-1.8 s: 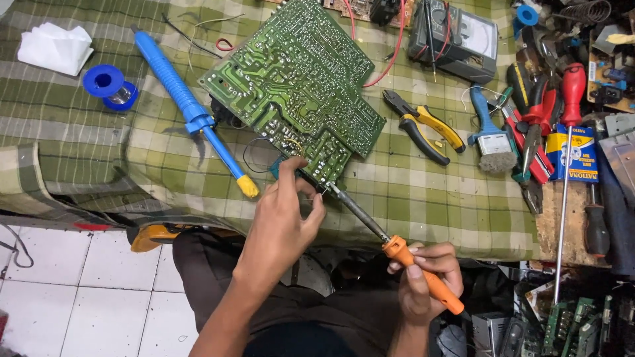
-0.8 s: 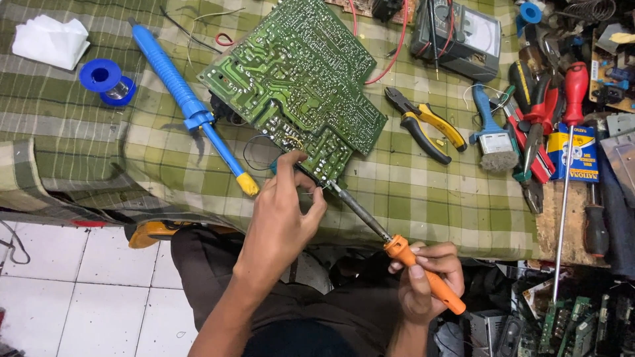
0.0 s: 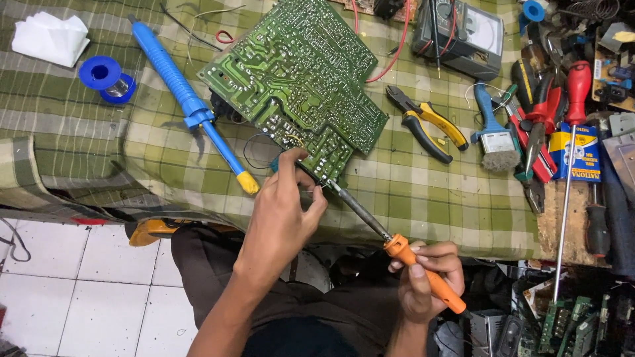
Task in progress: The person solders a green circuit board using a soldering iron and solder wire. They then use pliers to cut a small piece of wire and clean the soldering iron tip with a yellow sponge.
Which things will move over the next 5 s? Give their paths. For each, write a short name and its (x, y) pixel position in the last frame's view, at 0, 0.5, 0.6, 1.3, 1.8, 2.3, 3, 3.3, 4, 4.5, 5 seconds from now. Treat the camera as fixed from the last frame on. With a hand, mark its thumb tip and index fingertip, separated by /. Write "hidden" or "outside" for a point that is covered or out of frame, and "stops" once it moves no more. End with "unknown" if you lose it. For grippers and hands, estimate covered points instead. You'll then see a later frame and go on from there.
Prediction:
left hand: (317, 190)/(308, 158) (316, 188)/(310, 154) (317, 188)/(310, 155) (316, 188)/(311, 156) (316, 188)/(311, 157) (318, 187)/(311, 160) (326, 189)/(306, 181) (322, 185)/(305, 181) (318, 183)/(301, 179) stops

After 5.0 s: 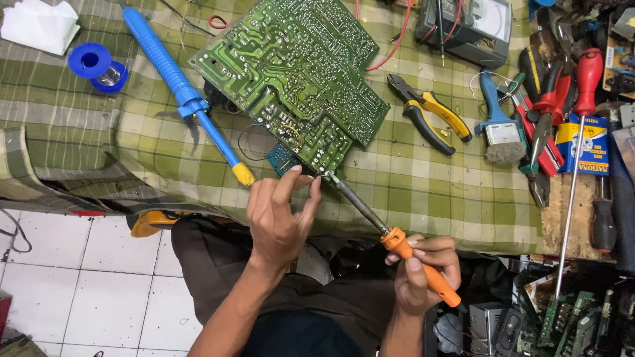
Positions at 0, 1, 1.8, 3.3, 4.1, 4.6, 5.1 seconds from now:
orange-handled soldering iron: (395, 240) (445, 231) (457, 205) outside outside outside outside
thin silver solder wire: (319, 177) (317, 177) (310, 179) (298, 180) (306, 176) (306, 182) (322, 186)
left hand: (314, 175)/(296, 168) (313, 175)/(295, 169) (293, 185)/(269, 167) (288, 183)/(280, 163) (287, 182)/(276, 156) (284, 195)/(278, 177) (308, 210)/(305, 211)
right hand: (414, 259)/(417, 262) (465, 251)/(470, 254) (473, 223)/(479, 229) outside outside (391, 305)/(381, 285) (381, 294)/(388, 303)

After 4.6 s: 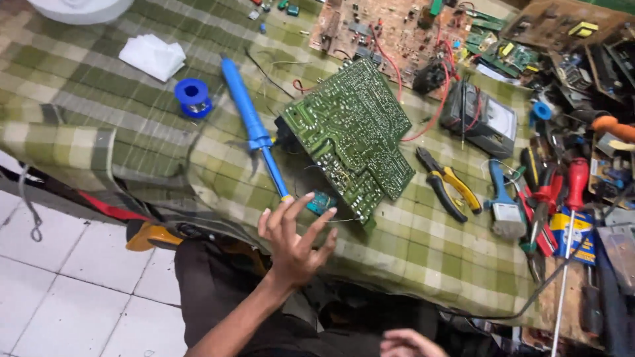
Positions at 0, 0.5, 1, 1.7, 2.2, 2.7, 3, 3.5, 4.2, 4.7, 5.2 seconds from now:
large green circuit board: (350, 137) (350, 137) (350, 137) (350, 137) (350, 137) (350, 137) (350, 138) (353, 140) (356, 120) (355, 117) (360, 113)
thin silver solder wire: (342, 221) (358, 227) (349, 214) (346, 215) (346, 216) (345, 217) (345, 217) (345, 217) hidden hidden hidden
left hand: (335, 227)/(333, 212) (358, 242)/(355, 243) (344, 217)/(337, 215) (328, 210)/(324, 214) (332, 221)/(333, 220) (338, 238)/(332, 216) (320, 239)/(305, 203) (339, 193)/(307, 175) (302, 133)/(301, 112) (308, 136)/(306, 118) (295, 137)/(286, 123)
right hand: (397, 355)/(387, 335) (379, 349)/outside outside outside outside/(439, 333) (404, 221)/(419, 172) (389, 214)/(403, 149) (381, 222)/(402, 151) (358, 197)/(390, 148) (410, 171)/(412, 143) (427, 166)/(436, 154)

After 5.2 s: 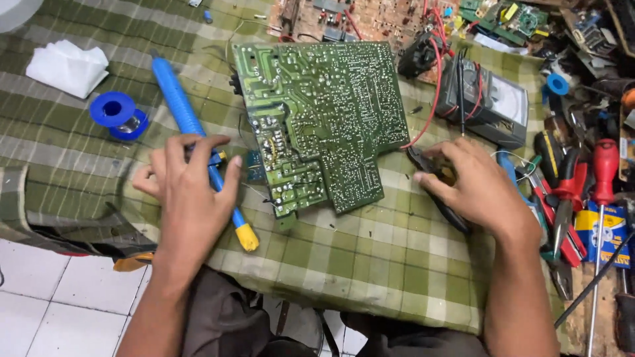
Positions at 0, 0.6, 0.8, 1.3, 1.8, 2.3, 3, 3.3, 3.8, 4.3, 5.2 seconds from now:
yellow and black cutting pliers: (435, 183) (435, 183) (435, 183) (435, 183) (435, 183) (435, 183) (435, 183) (435, 183) (435, 183) (435, 183) (443, 172)
short white wire: (504, 153) (504, 153) (504, 153) (504, 153) (506, 157) (508, 161) (408, 195) (361, 229) (359, 294) (351, 293) (301, 320)
red cable: (431, 117) (431, 123) (432, 123) (434, 137) (394, 125) stops
left hand: (238, 163)/(227, 145) (269, 164)/(264, 158) (356, 209)/(350, 183) (326, 198)/(360, 189) (297, 185)/(278, 166) (294, 182)/(291, 175) (360, 229)/(363, 199) (354, 231)/(352, 230) (352, 241)/(348, 221) (354, 241)/(348, 237) (326, 226)/(330, 223)
right hand: (418, 178)/(428, 161) (419, 137)/(424, 141) (416, 139)/(423, 141) (451, 124)/(452, 116) (446, 157)/(450, 147) (525, 168)/(522, 162) (417, 198)/(412, 193) (367, 231)/(364, 225) (366, 233)/(365, 219) (369, 240)/(367, 228) (456, 190)/(446, 175)

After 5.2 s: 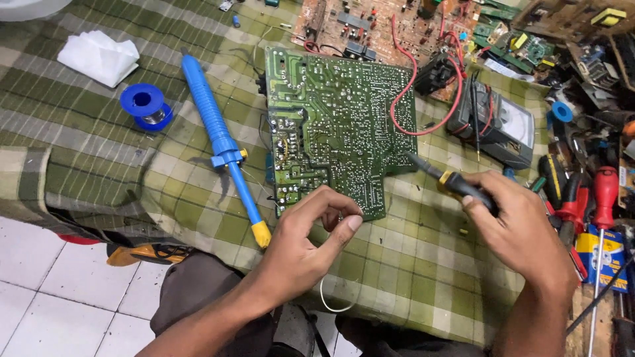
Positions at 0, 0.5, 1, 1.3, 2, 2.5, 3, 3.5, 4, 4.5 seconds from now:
yellow and black cutting pliers: (454, 183) (416, 214) (407, 215) (405, 214) (404, 215) (393, 213) (406, 195) (431, 203) (452, 200) (487, 186)
short white wire: (331, 305) (333, 301) (342, 306) (349, 303) (357, 301) (366, 284) (365, 268) (369, 258) (382, 257) (340, 235)
left hand: (356, 219)/(358, 218) (347, 212)/(348, 207) (349, 217)/(349, 214) (347, 214)/(348, 211) (347, 213)/(346, 213) (344, 209)/(344, 211) (338, 206)/(340, 206) (343, 204)/(343, 203) (407, 263)/(389, 243) (366, 229)/(366, 221)
right hand: (472, 198)/(461, 184) (421, 236)/(436, 230) (410, 235)/(426, 226) (408, 231)/(428, 225) (407, 231)/(426, 227) (397, 229)/(395, 203) (393, 208)/(398, 187) (392, 237)/(399, 212) (396, 226)/(409, 206) (460, 195)/(472, 180)

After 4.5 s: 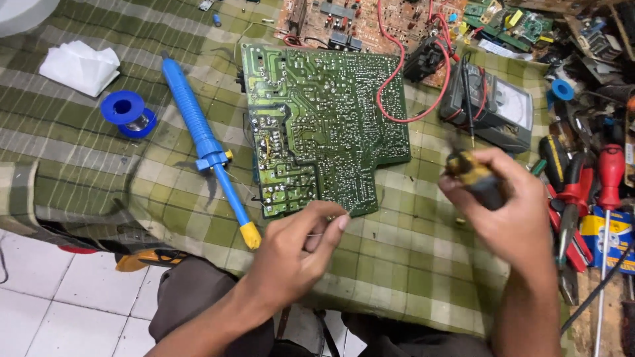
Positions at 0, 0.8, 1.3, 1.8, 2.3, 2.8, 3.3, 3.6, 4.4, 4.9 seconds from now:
blue desoldering pump: (207, 146) (207, 146) (207, 146) (204, 149) (190, 171) (343, 299) outside outside (379, 308) (400, 294)
short white wire: (317, 234) (373, 226) (442, 162) (466, 134) stops
left hand: (344, 226)/(346, 218) (368, 247)/(367, 236) (333, 213)/(320, 188) (220, 131)/(184, 101) (207, 158)/(140, 138) (237, 285)/(280, 279) outside outside (366, 352)/(343, 330) (418, 316)/(391, 323)
right hand: (443, 185)/(455, 169) (392, 239)/(393, 236) (468, 160)/(467, 163) (451, 171)/(452, 159) (459, 222)/(438, 194) outside/(437, 333) outside outside (545, 310)/(509, 278) (545, 227)/(495, 226)

